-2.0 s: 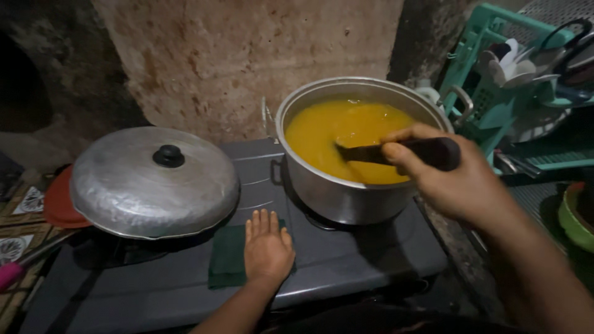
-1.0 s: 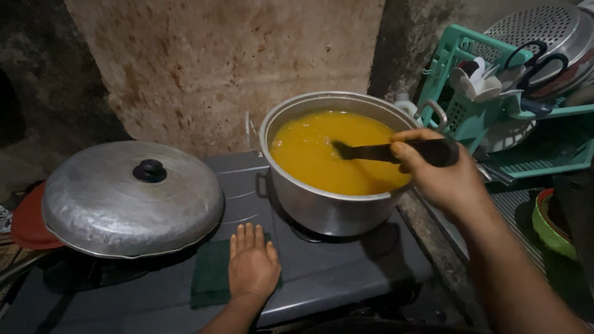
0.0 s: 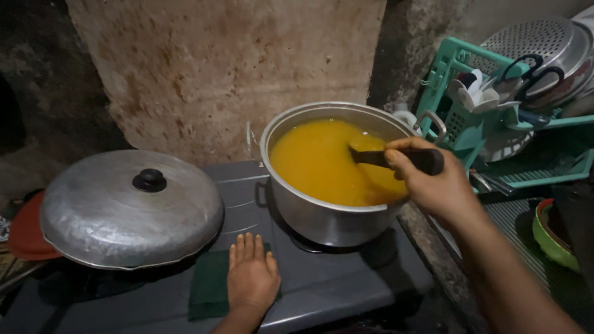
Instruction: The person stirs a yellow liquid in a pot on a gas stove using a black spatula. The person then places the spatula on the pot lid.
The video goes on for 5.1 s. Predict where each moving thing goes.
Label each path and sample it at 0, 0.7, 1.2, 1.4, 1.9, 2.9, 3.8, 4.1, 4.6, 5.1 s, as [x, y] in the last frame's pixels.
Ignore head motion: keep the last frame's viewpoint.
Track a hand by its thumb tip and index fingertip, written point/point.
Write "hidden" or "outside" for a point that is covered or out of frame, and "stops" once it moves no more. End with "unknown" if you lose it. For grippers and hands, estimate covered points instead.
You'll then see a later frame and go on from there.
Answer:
black spatula: [388, 159] [353, 179] [381, 176] [397, 171] [433, 165] [379, 178] [374, 179] [394, 173] [422, 167] [399, 168]
right hand: [389, 155]/[387, 151] [358, 173]/[351, 173] [389, 170]/[385, 165] [403, 165]/[399, 161] [439, 161]/[437, 154] [377, 175]/[374, 172] [382, 176]/[378, 170] [401, 169]/[397, 162] [425, 163]/[423, 156] [399, 167]/[399, 163]

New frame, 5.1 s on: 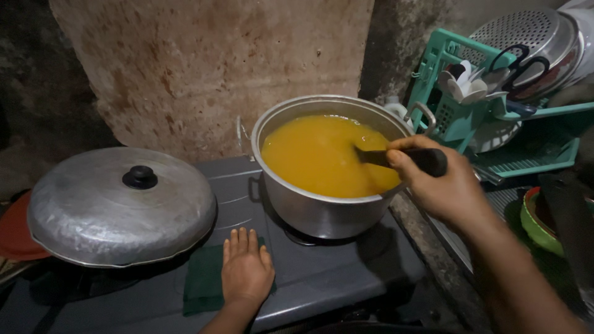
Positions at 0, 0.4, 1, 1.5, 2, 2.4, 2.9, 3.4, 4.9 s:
black spatula: [391, 159] [361, 165] [345, 168] [369, 156] [420, 151] [417, 157] [367, 172] [359, 175] [424, 160]
right hand: [391, 157]/[391, 153] [361, 166]/[357, 160] [351, 166]/[348, 160] [374, 156]/[373, 147] [428, 148]/[424, 143] [423, 153]/[417, 149] [369, 171]/[363, 166] [370, 165]/[361, 164] [423, 153]/[426, 152]

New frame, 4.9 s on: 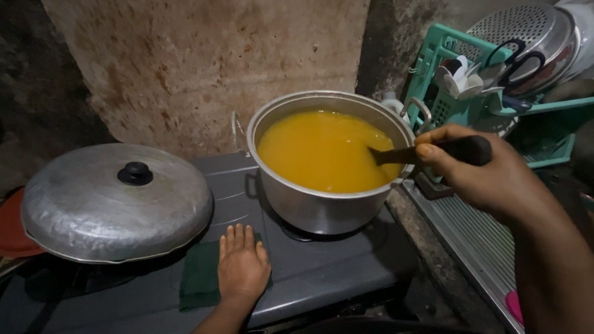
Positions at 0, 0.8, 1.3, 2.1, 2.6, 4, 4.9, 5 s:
black spatula: [419, 154] [364, 168] [352, 175] [426, 152] [417, 154] [354, 170] [419, 151] [414, 155]
right hand: [418, 147]/[421, 147] [363, 160]/[362, 162] [360, 167]/[354, 169] [437, 144]/[432, 142] [421, 150]/[418, 149] [361, 170]/[356, 164] [421, 147]/[417, 142] [418, 153]/[414, 147]

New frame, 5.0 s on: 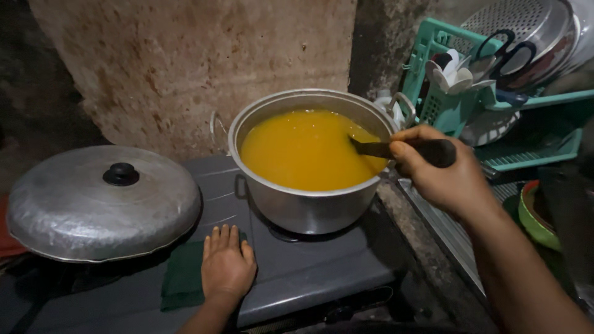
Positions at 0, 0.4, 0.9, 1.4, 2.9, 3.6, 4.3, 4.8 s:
black spatula: [392, 150] [369, 163] [342, 179] [363, 169] [367, 164] [326, 167] [389, 152] [399, 145]
right hand: [394, 147]/[392, 142] [368, 162]/[364, 157] [346, 171]/[339, 172] [371, 164]/[363, 160] [361, 153]/[368, 161] [333, 151]/[333, 162] [388, 135]/[395, 141] [398, 133]/[398, 136]

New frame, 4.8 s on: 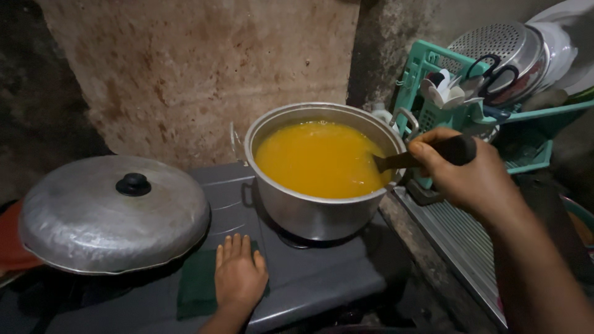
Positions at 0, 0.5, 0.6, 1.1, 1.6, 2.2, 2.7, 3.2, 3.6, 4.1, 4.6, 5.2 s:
black spatula: [414, 158] [377, 172] [368, 173] [338, 183] [352, 175] [396, 161] [389, 158] [347, 169] [330, 175] [334, 165] [384, 156] [422, 161]
right hand: [415, 147]/[412, 150] [374, 163]/[372, 166] [368, 165]/[363, 169] [343, 179]/[335, 176] [356, 175]/[354, 170] [399, 160]/[396, 154] [389, 154]/[387, 151] [349, 167]/[346, 165] [336, 172]/[332, 171] [338, 167]/[340, 162] [390, 155]/[389, 150] [422, 153]/[422, 154]

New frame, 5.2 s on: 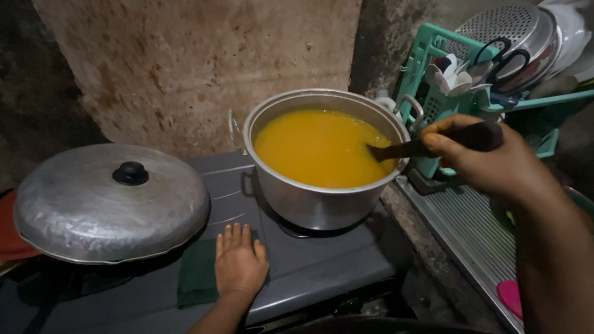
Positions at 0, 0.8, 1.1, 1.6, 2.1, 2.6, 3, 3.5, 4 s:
black spatula: [425, 147] [365, 166] [363, 166] [402, 152] [414, 142] [420, 134] [410, 134] [354, 148] [351, 135]
right hand: [426, 138]/[426, 139] [368, 152]/[369, 157] [374, 152]/[369, 155] [405, 142]/[404, 142] [410, 141]/[409, 137] [421, 108]/[428, 124] [419, 91]/[416, 117] [362, 133]/[357, 138] [355, 137]/[359, 129]

